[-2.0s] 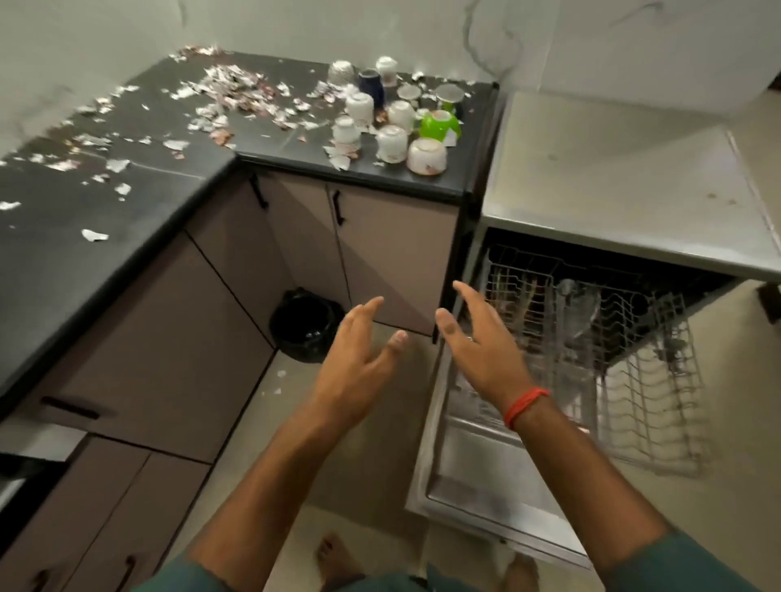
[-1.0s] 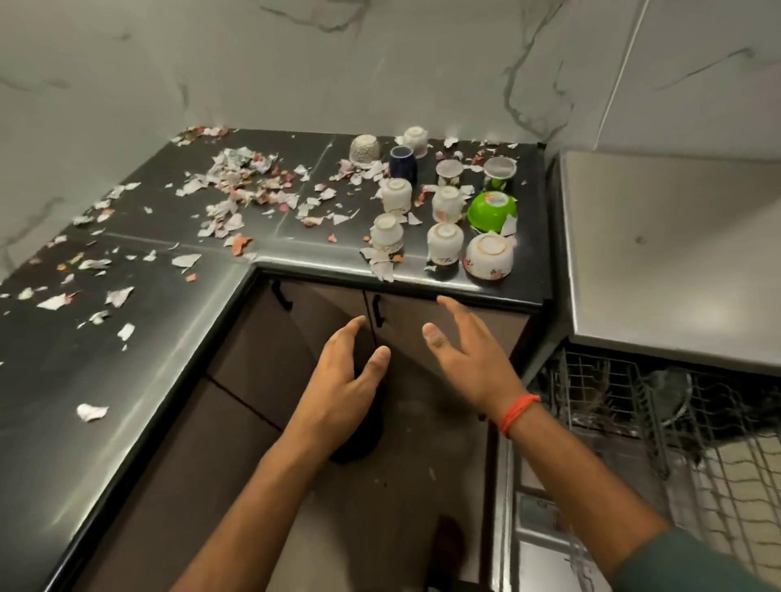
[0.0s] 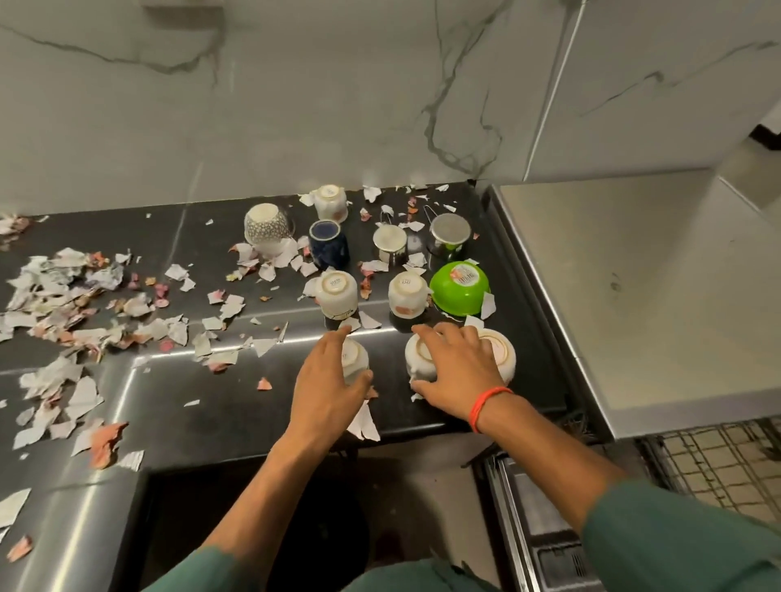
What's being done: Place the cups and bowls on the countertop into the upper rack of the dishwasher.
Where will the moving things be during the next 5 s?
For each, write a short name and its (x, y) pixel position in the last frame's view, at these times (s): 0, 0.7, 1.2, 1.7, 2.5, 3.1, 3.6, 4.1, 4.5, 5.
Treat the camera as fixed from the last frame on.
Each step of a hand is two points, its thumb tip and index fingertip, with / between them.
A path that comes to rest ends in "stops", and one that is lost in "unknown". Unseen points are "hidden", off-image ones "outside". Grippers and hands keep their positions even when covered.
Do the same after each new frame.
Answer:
white teacup with patterned rim: (351, 359) (352, 359) (398, 312) (578, 390) (773, 584) (675, 537) (636, 539) (632, 535) (632, 533) (643, 536)
white floral teacup: (422, 356) (419, 323) (494, 303) outside outside outside (730, 579) outside outside outside
left hand: (369, 371)/(347, 326) (370, 380)/(356, 318) (423, 331)/(406, 268) (611, 430)/(609, 351) outside (672, 554)/(694, 527) (625, 545)/(650, 533) (618, 539)/(649, 528) (619, 543)/(650, 521) (633, 547)/(658, 529)
right hand: (411, 377)/(415, 322) (402, 342)/(420, 295) (466, 324)/(498, 275) (729, 425)/outside outside outside (710, 578)/(742, 574) outside outside/(689, 591) outside/(680, 585)

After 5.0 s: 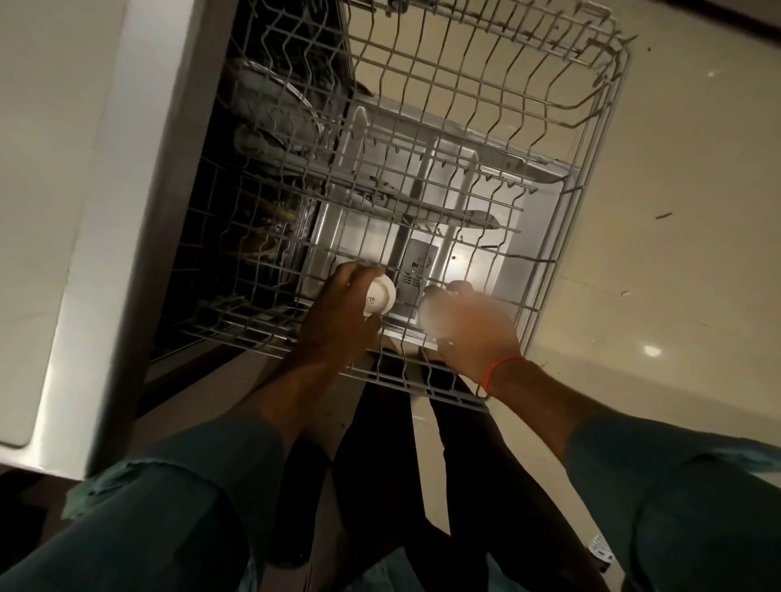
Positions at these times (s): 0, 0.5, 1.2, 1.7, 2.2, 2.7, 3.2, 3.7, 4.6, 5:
left hand: (378, 319)/(379, 272) (378, 324)/(372, 262) (345, 433)/(245, 335) unknown
right hand: (441, 344)/(433, 290) (451, 341)/(449, 271) (388, 325)/(425, 185) unknown

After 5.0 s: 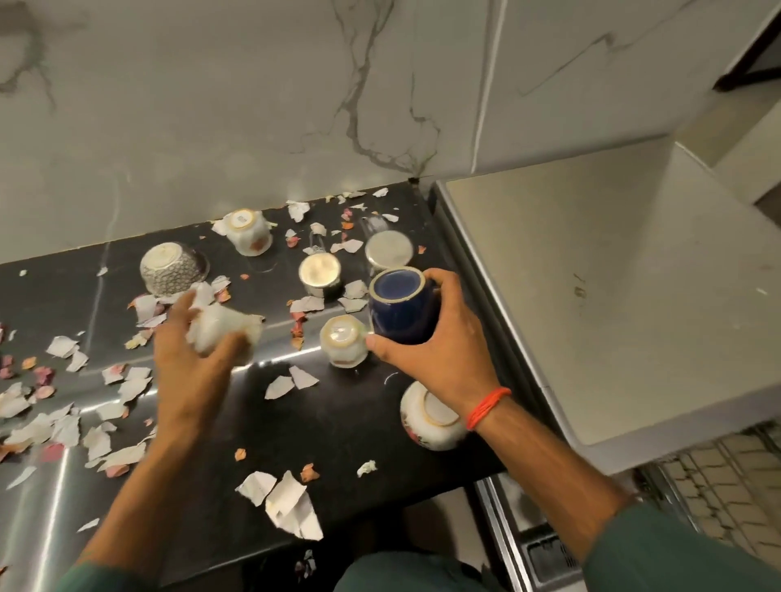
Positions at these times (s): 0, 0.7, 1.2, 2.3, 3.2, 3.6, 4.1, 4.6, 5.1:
dark blue mug: (404, 304) (704, 522) outside (567, 472) (569, 471) (574, 468) stops
white teacup with branch pattern: (225, 331) (596, 404) (777, 559) (673, 552) (645, 502) (657, 490) (645, 460) (634, 460) (630, 470)
left hand: (242, 329)/(199, 287) (603, 409)/(607, 338) outside (687, 589)/(694, 530) (655, 534)/(656, 479) (667, 519)/(667, 468) (656, 483)/(648, 442) (633, 477)/(638, 446) (625, 484)/(636, 460)
right hand: (365, 344)/(411, 279) (700, 556)/(743, 501) outside (578, 488)/(590, 453) (580, 495)/(597, 452) (622, 501)/(654, 471) (657, 520)/(676, 500) (662, 525)/(676, 509) (663, 524)/(673, 509)

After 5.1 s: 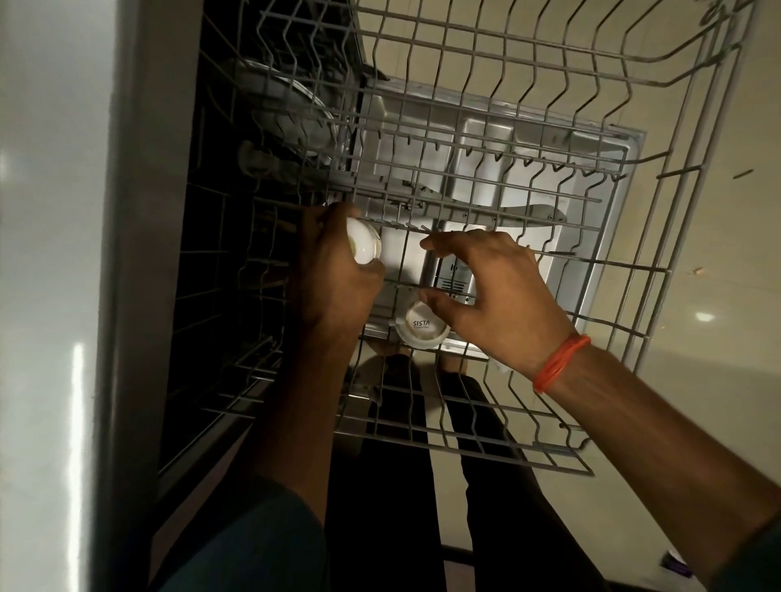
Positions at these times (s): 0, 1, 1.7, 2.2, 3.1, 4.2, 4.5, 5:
left hand: (376, 262)/(356, 217) (397, 283)/(346, 219) unknown
right hand: (424, 295)/(425, 245) (441, 328)/(454, 254) unknown

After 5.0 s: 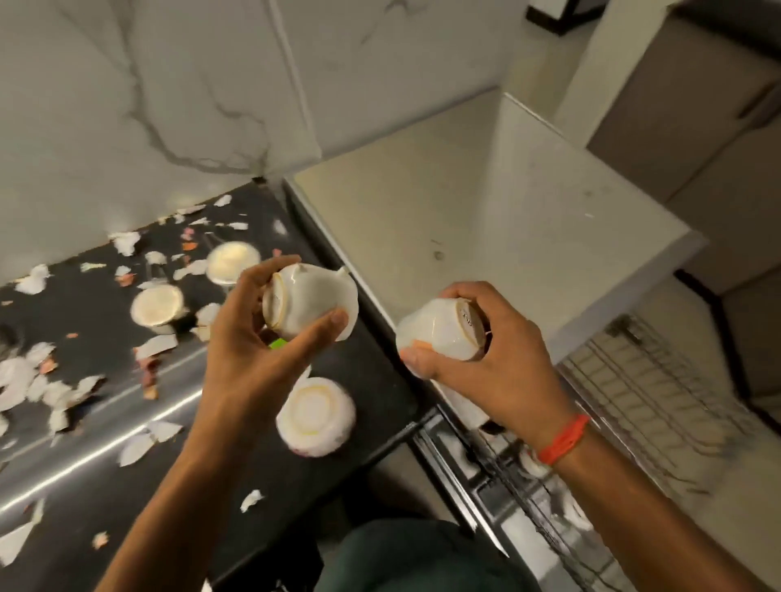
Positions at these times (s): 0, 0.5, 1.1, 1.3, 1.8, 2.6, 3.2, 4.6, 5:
white teacup with orange flower: (311, 303) (604, 378) (655, 425) (620, 435) (571, 428) (560, 442) (569, 441) stops
white teacup with orange print: (441, 333) (771, 414) (769, 460) (765, 479) (682, 480) (595, 464) (589, 467) hidden hidden
left hand: (341, 319)/(302, 267) (663, 417)/(609, 337) (682, 465)/(680, 398) (633, 465)/(640, 415) (566, 447)/(586, 418) (544, 448)/(572, 434) (562, 452)/(580, 430) (629, 422)/(652, 402) (467, 357)/(467, 316)
right hand: (407, 361)/(440, 304) (763, 410)/(765, 378) (757, 449)/(762, 436) (745, 465)/(765, 459) (658, 471)/(687, 469) (594, 488)/(597, 450) (598, 490)/(589, 450) (692, 401)/(706, 357) (520, 333)/(531, 280)

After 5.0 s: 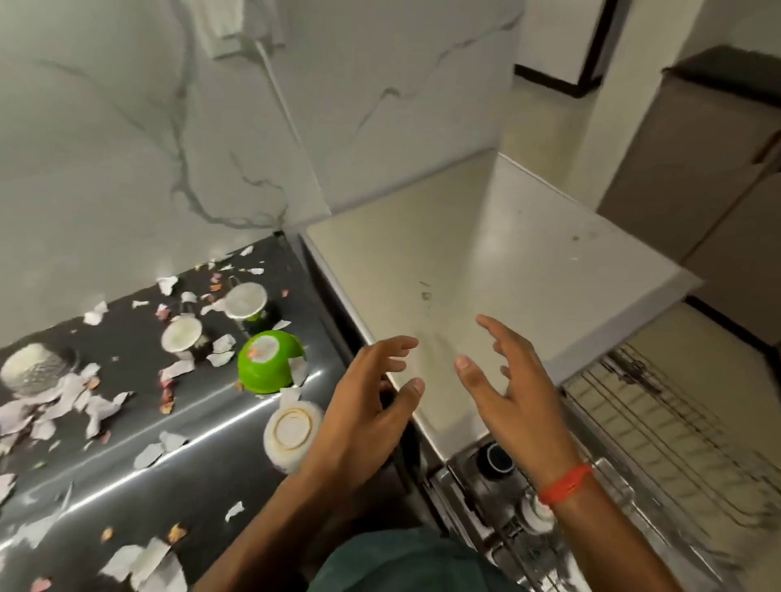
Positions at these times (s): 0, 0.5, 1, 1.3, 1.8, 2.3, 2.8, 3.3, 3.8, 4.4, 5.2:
small steel measuring cup: (184, 337) (184, 337) (184, 337) (191, 332) (154, 335) (154, 380) (146, 361) (245, 342) (424, 379) (594, 453) (618, 454)
large steel measuring cup: (248, 305) (248, 305) (248, 305) (248, 305) (248, 305) (235, 297) (250, 292) (342, 298) (580, 366) (756, 502) (649, 519)
left hand: (417, 380)/(417, 342) (238, 376)/(225, 345) (192, 353)/(172, 331) (211, 339)/(170, 314) (180, 337)/(138, 314) (182, 381)/(134, 361) (176, 362)/(124, 339) (273, 358)/(240, 314) (453, 413)/(429, 351) (624, 506)/(606, 424) (637, 491)/(628, 427)
right hand: (462, 359)/(478, 314) (278, 362)/(287, 318) (236, 370)/(231, 326) (229, 364)/(224, 320) (214, 328)/(214, 293) (224, 324)/(234, 279) (241, 314)/(244, 271) (328, 328)/(336, 267) (552, 395)/(588, 323) (743, 536)/(766, 469) (646, 485)/(671, 532)

